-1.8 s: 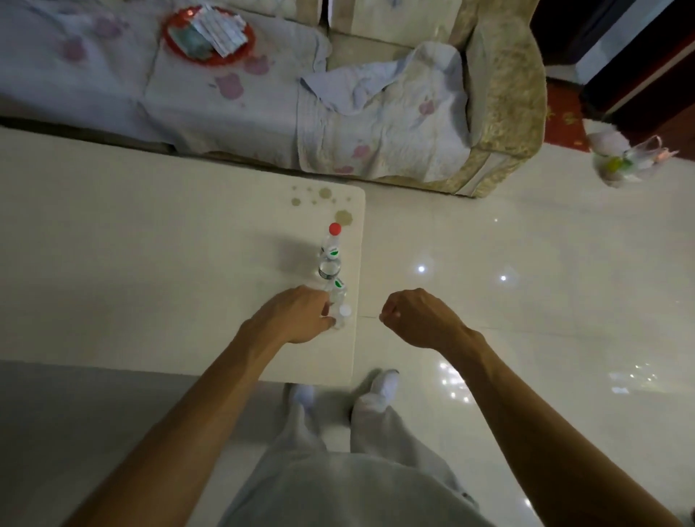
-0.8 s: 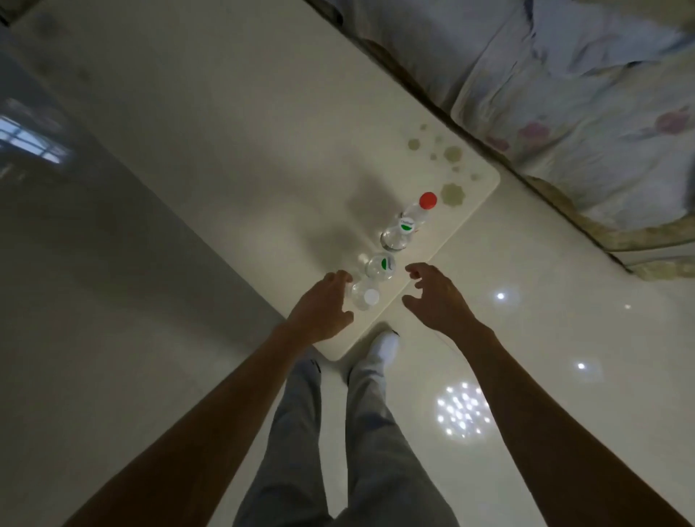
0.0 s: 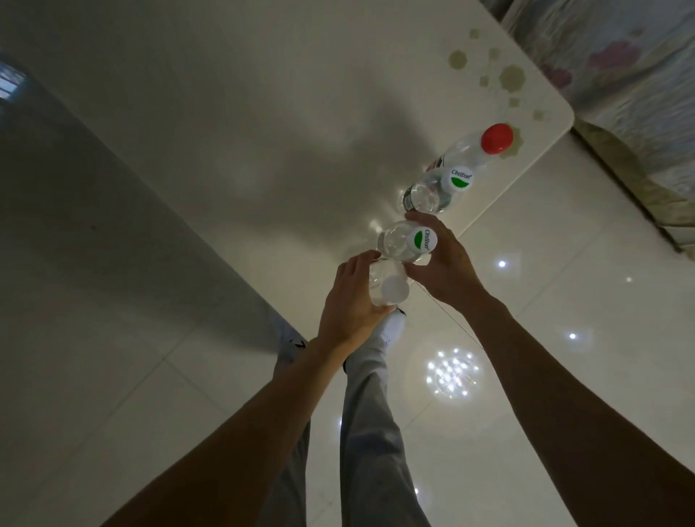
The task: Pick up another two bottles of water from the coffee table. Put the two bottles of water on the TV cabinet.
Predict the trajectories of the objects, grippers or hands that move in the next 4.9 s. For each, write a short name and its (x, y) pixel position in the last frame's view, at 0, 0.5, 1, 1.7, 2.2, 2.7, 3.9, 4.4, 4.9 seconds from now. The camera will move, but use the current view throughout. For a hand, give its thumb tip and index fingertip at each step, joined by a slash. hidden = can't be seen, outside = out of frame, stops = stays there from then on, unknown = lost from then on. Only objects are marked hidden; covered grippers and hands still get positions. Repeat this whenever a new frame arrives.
clear water bottle with plain white cap: (387, 281) (354, 260) (133, 268) hidden hidden hidden hidden hidden hidden
water bottle with green-and-white cap: (405, 240) (408, 239) (421, 192) hidden hidden hidden hidden hidden hidden
left hand: (403, 302)/(378, 255) (377, 285)/(345, 234) (289, 305)/(207, 186) unknown
right hand: (396, 266)/(411, 218) (384, 262)/(414, 223) (361, 261)/(471, 134) unknown

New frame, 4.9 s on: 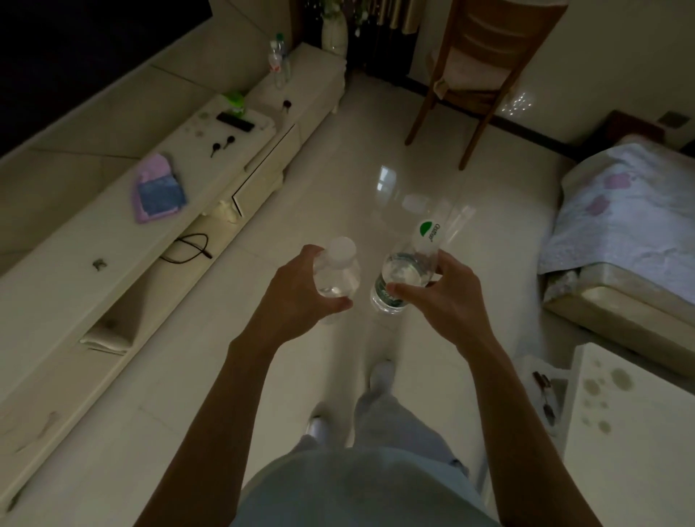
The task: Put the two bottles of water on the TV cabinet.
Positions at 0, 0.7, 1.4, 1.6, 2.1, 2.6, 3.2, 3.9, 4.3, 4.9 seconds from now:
clear water bottle with plain white cap: (337, 272) (366, 125) (339, 43) (333, 21) outside outside outside outside (297, 3) (299, 45)
water bottle with green-and-white cap: (405, 272) (423, 108) (376, 23) outside outside outside outside outside outside (305, 30)
left hand: (356, 300)/(331, 255) (387, 140)/(359, 110) (353, 50)/(333, 32) (346, 30)/(327, 13) outside outside outside outside (306, 2)/(288, 3) (305, 45)/(291, 45)
right hand: (386, 286)/(410, 251) (410, 127)/(420, 103) (369, 40)/(376, 26) (360, 17)/(369, 4) outside outside outside outside outside (308, 40)/(304, 34)

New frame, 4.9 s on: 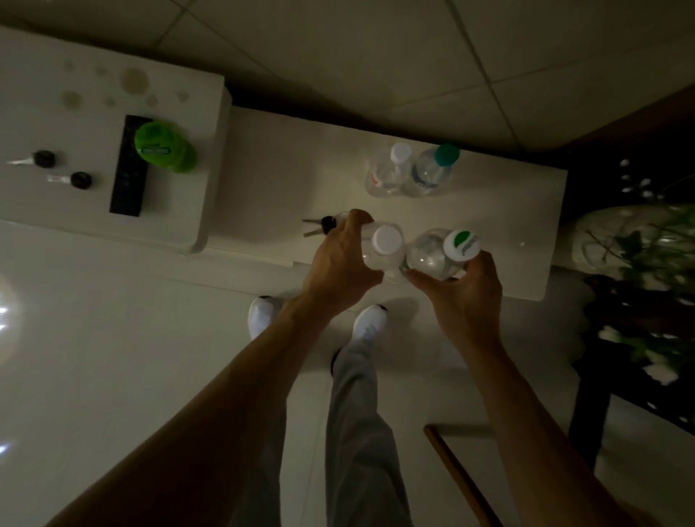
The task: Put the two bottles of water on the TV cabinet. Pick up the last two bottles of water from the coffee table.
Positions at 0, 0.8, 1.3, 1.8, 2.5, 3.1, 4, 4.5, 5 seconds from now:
clear water bottle with plain white cap: (382, 248) (396, 209) (397, 201) (394, 205) (394, 205) (394, 205) hidden hidden hidden
water bottle with green-and-white cap: (437, 253) (436, 204) (429, 203) (428, 210) (428, 210) (428, 210) hidden hidden hidden
left hand: (387, 268)/(370, 225) (394, 226)/(381, 188) (403, 215)/(380, 185) (385, 233)/(375, 200) (281, 297)/(281, 281) outside unknown
right hand: (405, 273)/(449, 240) (411, 215)/(445, 192) (413, 213)/(444, 192) (424, 222)/(451, 202) (386, 277)/(386, 253) outside unknown

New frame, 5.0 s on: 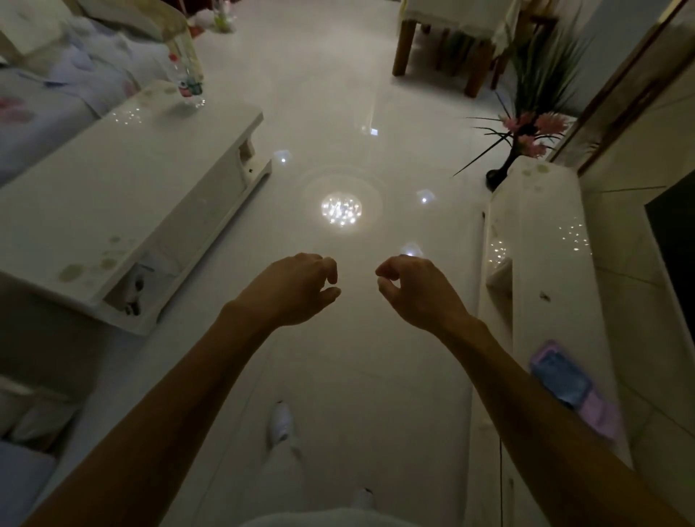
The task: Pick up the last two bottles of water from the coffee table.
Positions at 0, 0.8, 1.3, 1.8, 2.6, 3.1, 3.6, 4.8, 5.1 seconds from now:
left hand: (341, 288)/(336, 275) (256, 151)/(256, 149) (275, 95)/(272, 96) (284, 73)/(281, 76) (264, 24)/(262, 29) (284, 1)/(282, 6) outside outside outside
right hand: (378, 278)/(377, 272) (302, 149)/(306, 150) (312, 93)/(314, 94) (314, 71)/(315, 73) (289, 21)/(292, 26) outside/(306, 4) outside outside outside

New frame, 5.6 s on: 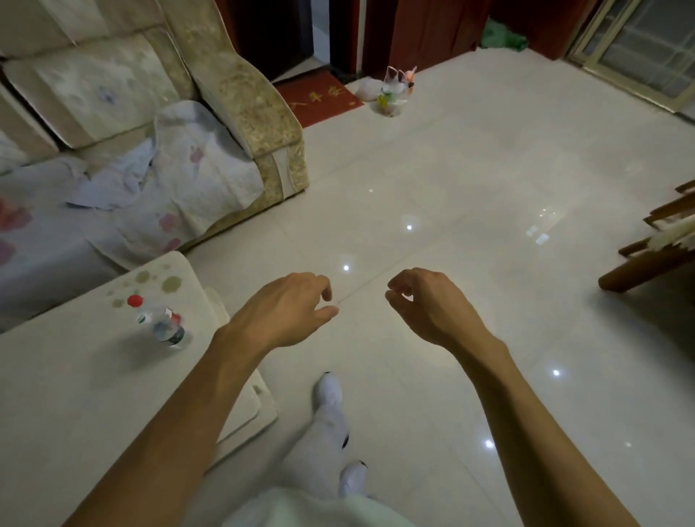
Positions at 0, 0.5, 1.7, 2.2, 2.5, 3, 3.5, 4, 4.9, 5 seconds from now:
water bottle with green-and-white cap: (165, 329) (165, 329) (165, 329) (165, 329) (165, 329) (165, 329) (165, 329) (158, 333) (34, 301) (19, 297)
water bottle with red cap and red label: (157, 313) (157, 313) (157, 313) (157, 313) (157, 313) (157, 313) (157, 313) (153, 311) (1, 259) outside
left hand: (340, 305)/(330, 293) (300, 204)/(292, 204) (231, 184)/(223, 195) (139, 235)/(135, 248) (103, 266)/(103, 278) (133, 315)/(134, 321) (174, 319)/(155, 340) (160, 317)/(144, 341) (46, 268)/(11, 309) (34, 261)/outside
right hand: (389, 287)/(390, 283) (329, 183)/(331, 185) (238, 150)/(237, 156) (151, 193)/(153, 198) (112, 224)/(117, 227) (133, 273)/(135, 275) (163, 301)/(143, 301) (162, 314)/(138, 313) (21, 256)/outside (6, 251)/outside

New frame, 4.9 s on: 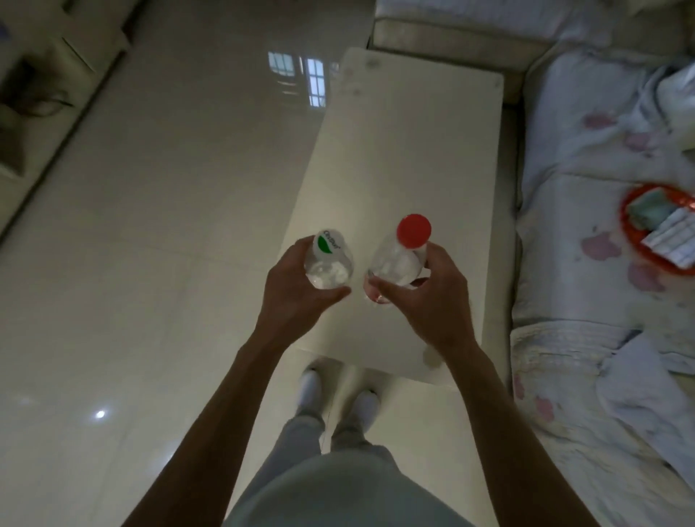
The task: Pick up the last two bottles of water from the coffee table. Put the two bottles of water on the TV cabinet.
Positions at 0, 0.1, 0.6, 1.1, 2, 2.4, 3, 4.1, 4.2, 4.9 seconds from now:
water bottle with green-and-white cap: (328, 262) (316, 256) (180, 295) outside outside outside outside outside outside outside
water bottle with red cap and red label: (396, 261) (387, 250) (272, 260) (21, 355) outside outside outside outside outside outside
left hand: (353, 289)/(327, 244) (346, 285)/(317, 239) (223, 309)/(173, 257) outside outside outside outside outside outside outside
right hand: (368, 278)/(404, 239) (359, 271)/(397, 227) (244, 291)/(283, 230) outside/(46, 319) outside outside outside outside outside outside

